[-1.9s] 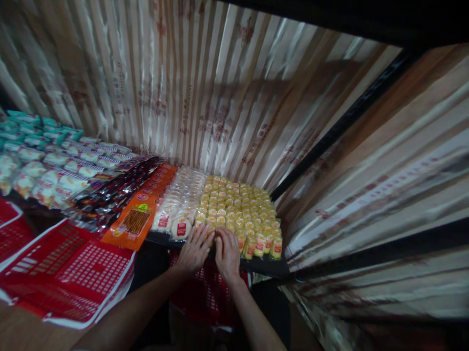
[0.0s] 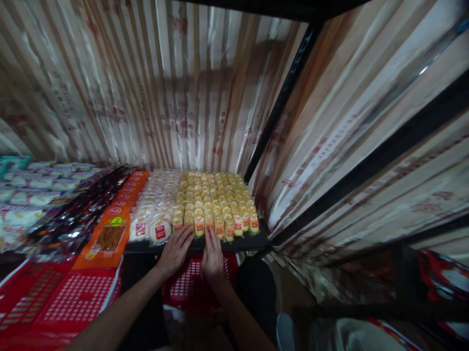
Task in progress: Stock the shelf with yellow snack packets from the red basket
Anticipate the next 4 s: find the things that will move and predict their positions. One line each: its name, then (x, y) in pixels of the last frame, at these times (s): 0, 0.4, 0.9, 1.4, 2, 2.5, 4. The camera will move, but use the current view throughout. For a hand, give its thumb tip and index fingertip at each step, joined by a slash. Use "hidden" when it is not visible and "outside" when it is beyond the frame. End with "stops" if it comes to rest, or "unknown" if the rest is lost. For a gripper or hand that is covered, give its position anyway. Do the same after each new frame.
left hand: (186, 245)/(195, 235) (188, 243)/(195, 230) (207, 247)/(215, 232) (215, 247)/(223, 233) (216, 247)/(224, 234) (219, 249)/(229, 235) (227, 247)/(235, 234)
right hand: (209, 248)/(206, 229) (209, 249)/(208, 230) (214, 248)/(216, 231) (222, 250)/(225, 233) (230, 248)/(229, 230) (231, 247)/(226, 230) (242, 239)/(244, 222)

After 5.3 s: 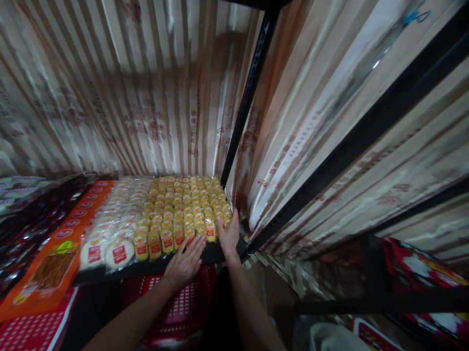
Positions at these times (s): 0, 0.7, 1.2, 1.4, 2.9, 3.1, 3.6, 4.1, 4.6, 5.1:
left hand: (200, 259)/(207, 243) (200, 259)/(206, 244) (200, 261)/(206, 245) (200, 248)/(209, 236) (226, 205)/(223, 198) (232, 203)/(230, 198) (219, 201)/(215, 193) (212, 199)/(206, 190) (206, 193)/(200, 188) (183, 229)/(187, 213)
right hand: (219, 218)/(235, 210) (206, 226)/(225, 211) (203, 230)/(223, 211) (205, 228)/(223, 211) (204, 230)/(225, 213) (204, 231)/(224, 215) (205, 229)/(224, 212) stops

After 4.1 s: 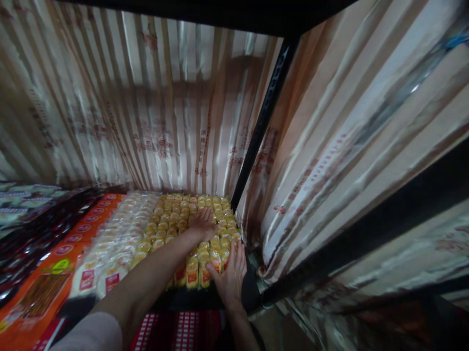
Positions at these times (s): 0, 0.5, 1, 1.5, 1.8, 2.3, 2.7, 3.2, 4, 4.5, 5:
left hand: (219, 224)/(214, 212) (213, 217)/(207, 209) (183, 262)/(190, 241) (140, 324)/(151, 291) (143, 313)/(147, 283) (139, 306)/(137, 280) (152, 286)/(155, 263) (155, 281)/(161, 262) (154, 281)/(160, 263) (150, 284)/(157, 265) (186, 212)/(188, 203)
right hand: (207, 262)/(233, 242) (208, 261)/(233, 241) (209, 260)/(234, 241) (203, 271)/(221, 250) (174, 304)/(184, 278) (158, 271)/(165, 249) (166, 230)/(177, 217) (164, 222)/(177, 211) (170, 206)/(181, 199) (175, 207)/(185, 200) (191, 205)/(199, 200)

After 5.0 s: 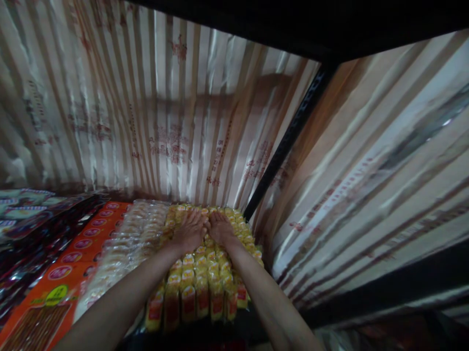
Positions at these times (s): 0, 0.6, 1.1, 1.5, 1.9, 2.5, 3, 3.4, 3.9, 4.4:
left hand: (204, 229)/(203, 217) (208, 226)/(207, 219) (197, 213)/(197, 208) (199, 216)/(199, 211) (190, 213)/(188, 206) (115, 298)/(130, 274) outside/(116, 332) outside/(122, 324) outside/(116, 331) outside
right hand: (206, 220)/(211, 214) (211, 222)/(212, 214) (206, 213)/(209, 207) (203, 214)/(205, 209) (197, 214)/(200, 206) (135, 281)/(134, 261) outside/(122, 326) outside/(123, 327) outside/(119, 333) outside

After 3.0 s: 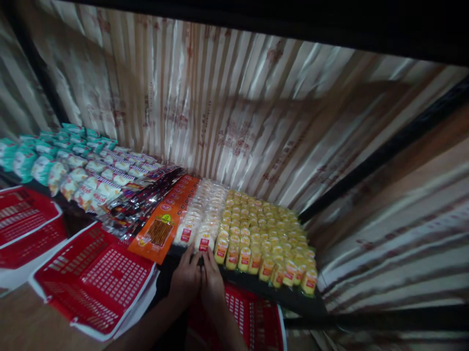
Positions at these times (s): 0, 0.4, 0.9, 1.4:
left hand: (198, 267)/(201, 253) (196, 268)/(203, 251) (188, 267)/(201, 252) (177, 291)/(191, 283)
right hand: (203, 268)/(202, 252) (204, 271)/(203, 253) (204, 275)/(202, 254) (206, 289)/(206, 264)

